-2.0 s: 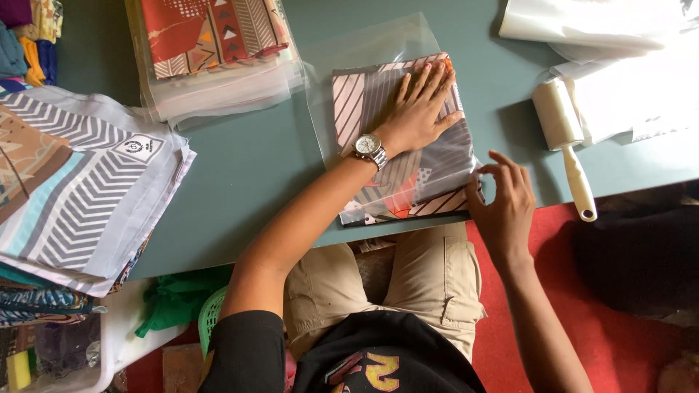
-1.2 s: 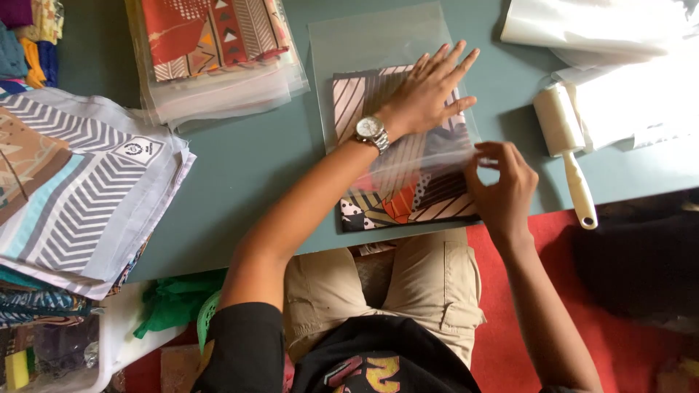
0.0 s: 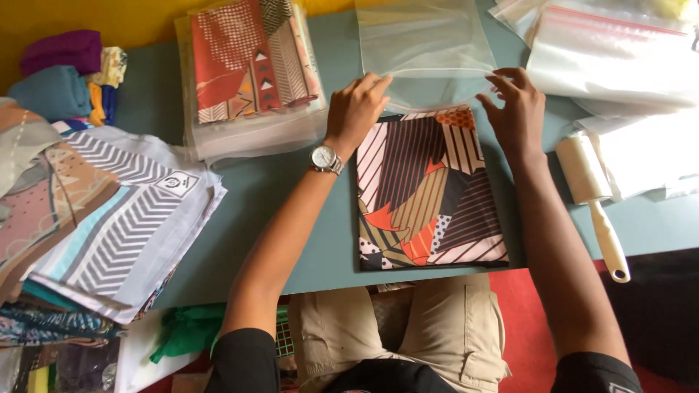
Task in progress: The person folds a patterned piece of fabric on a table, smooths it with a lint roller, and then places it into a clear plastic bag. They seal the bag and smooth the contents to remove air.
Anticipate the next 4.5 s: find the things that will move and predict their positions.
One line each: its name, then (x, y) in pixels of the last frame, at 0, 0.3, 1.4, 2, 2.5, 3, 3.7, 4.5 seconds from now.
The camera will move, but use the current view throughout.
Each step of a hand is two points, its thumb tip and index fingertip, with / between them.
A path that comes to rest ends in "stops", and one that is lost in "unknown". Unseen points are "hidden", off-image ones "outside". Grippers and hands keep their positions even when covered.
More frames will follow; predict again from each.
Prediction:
clear plastic zip bag: (423, 42) (429, 48) (414, 50) (410, 52) (412, 53) (409, 51) (390, 55) (375, 53)
left hand: (384, 101)/(387, 80) (383, 98)/(381, 79) (376, 117)/(383, 104) (375, 118)/(382, 102) (377, 119)/(385, 105) (379, 119)/(389, 105) (371, 121)/(384, 102) (345, 107)/(355, 85)
right hand: (477, 94)/(485, 77) (469, 100)/(481, 81) (458, 122)/(475, 124) (456, 120)/(463, 104) (459, 113)/(461, 102) (458, 104)/(461, 99) (455, 102)/(462, 94) (377, 134)/(372, 117)

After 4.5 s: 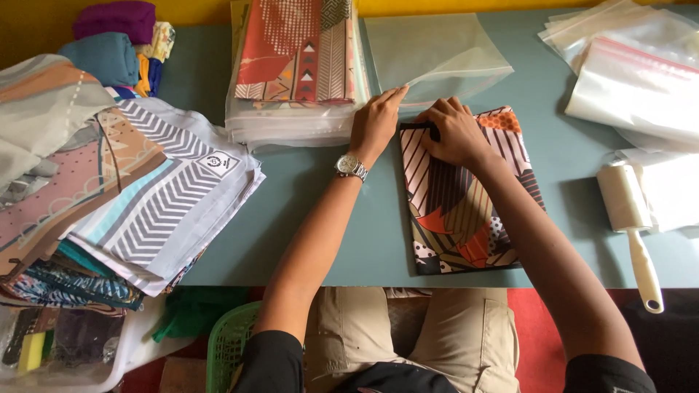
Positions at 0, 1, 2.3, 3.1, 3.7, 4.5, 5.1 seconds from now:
clear plastic zip bag: (434, 59) (440, 56) (434, 62) (442, 62) (442, 63) (463, 62) (467, 63)
left hand: (394, 109)/(408, 88) (402, 121)/(419, 106) (422, 133)/(424, 122) (461, 111)/(476, 103) (459, 114)/(464, 113) (467, 110)/(479, 107) (471, 113)/(489, 111)
right hand: (423, 138)/(420, 121) (420, 124)/(426, 117) (496, 120)/(512, 117) (503, 127)/(507, 127) (497, 128)/(500, 121) (500, 124)/(502, 119) (496, 121)/(497, 122)

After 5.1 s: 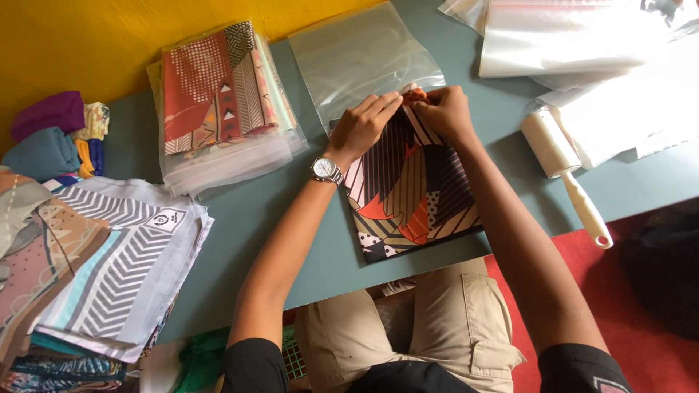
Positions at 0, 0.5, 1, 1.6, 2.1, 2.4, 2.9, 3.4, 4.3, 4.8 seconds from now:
folded black, pink and orange patterned fabric: (413, 178) (412, 168) (411, 167) (411, 164) (411, 163) (409, 164) (410, 166) (410, 164) (417, 172) (418, 173)
left hand: (382, 107)/(397, 101) (380, 117)/(399, 113) (326, 137)/(328, 113) (327, 133)/(332, 130) (328, 132)/(329, 121) (329, 131)/(335, 129) (335, 131)/(338, 129) (334, 135)/(337, 135) (407, 100)/(408, 79) (414, 92)/(402, 103)
right hand: (417, 105)/(420, 106) (429, 92)/(429, 91) (434, 94)/(445, 106) (435, 94)/(442, 106) (429, 94)/(434, 99) (419, 99)/(439, 90) (339, 165)/(344, 139) (338, 163)/(340, 136) (431, 97)/(443, 109) (425, 88)/(435, 103)

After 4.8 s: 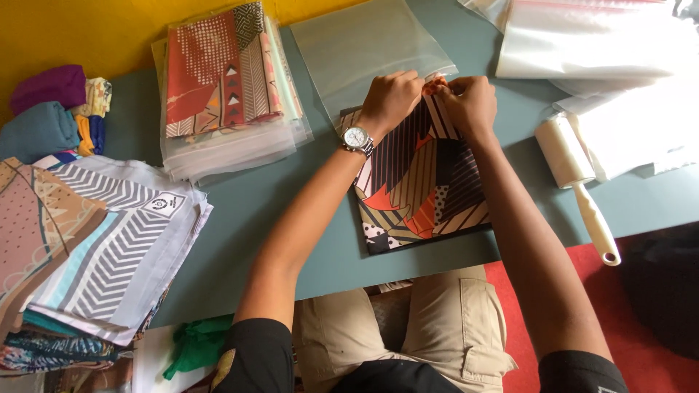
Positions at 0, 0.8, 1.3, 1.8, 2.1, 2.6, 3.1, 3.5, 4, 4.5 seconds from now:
clear plastic zip bag: (369, 57) (378, 54) (386, 51) (378, 49) (370, 53) (350, 50) (361, 57) (375, 55) (379, 48) (375, 45)
folded black, pink and orange patterned fabric: (421, 170) (420, 162) (420, 156) (417, 153) (419, 150) (424, 146) (417, 156) (417, 153) (412, 146) (407, 144)
left hand: (423, 86)/(409, 97) (419, 85)/(419, 99) (417, 94)/(422, 97) (336, 131)/(341, 110) (341, 130)/(347, 126) (348, 124)/(352, 111) (417, 86)/(414, 86) (422, 81)/(420, 92) (352, 116)/(362, 100) (344, 118)/(345, 118)
right hand: (434, 83)/(443, 99) (446, 87)/(466, 77) (454, 87)/(471, 82) (453, 91)/(463, 93) (452, 89)/(462, 91) (450, 92)/(463, 86) (444, 92)/(451, 96) (447, 88)/(451, 93) (425, 123)/(438, 95) (376, 222)/(369, 160)

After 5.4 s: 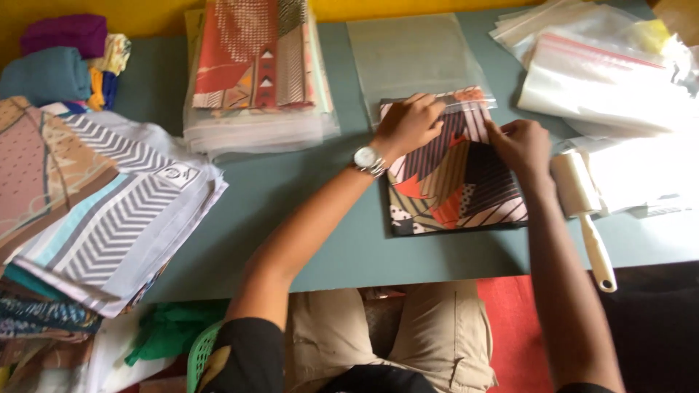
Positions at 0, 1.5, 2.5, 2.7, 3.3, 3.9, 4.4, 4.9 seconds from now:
clear plastic zip bag: (415, 66) (438, 67) (427, 70) (427, 70) (445, 72) (448, 69) (426, 74) (400, 83)
left hand: (438, 124)/(437, 116) (378, 124)/(377, 132) (460, 124)/(462, 115) (476, 119)/(478, 113) (471, 121)/(471, 134) (389, 136)/(391, 125) (381, 137)/(375, 147) (387, 160)/(380, 163)
right hand: (485, 125)/(499, 134) (491, 124)/(499, 133) (494, 129)/(501, 134) (495, 133)/(500, 139) (497, 131)/(500, 136) (493, 138)/(505, 144) (492, 135)/(500, 141) (486, 133)/(496, 137)

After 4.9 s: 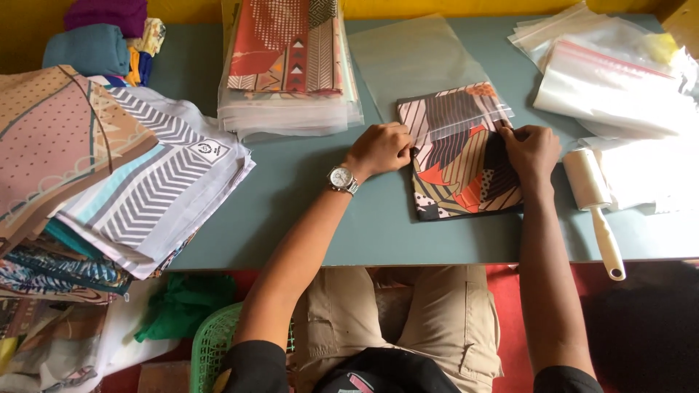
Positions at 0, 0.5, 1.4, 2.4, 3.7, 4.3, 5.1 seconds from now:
clear plastic zip bag: (424, 76) (423, 76) (440, 80) (448, 77) (437, 88) (450, 89) (448, 87)
left hand: (406, 150)/(399, 152) (477, 131)/(475, 124) (468, 140)/(464, 139) (400, 141)/(401, 137) (482, 148)/(478, 141) (486, 145)/(482, 156) (395, 153)/(397, 150)
right hand: (501, 130)/(511, 135) (505, 137)/(512, 140) (507, 136)/(513, 146) (408, 222)/(411, 174) (507, 160)/(519, 169) (510, 152)/(514, 157) (416, 224)/(421, 180)

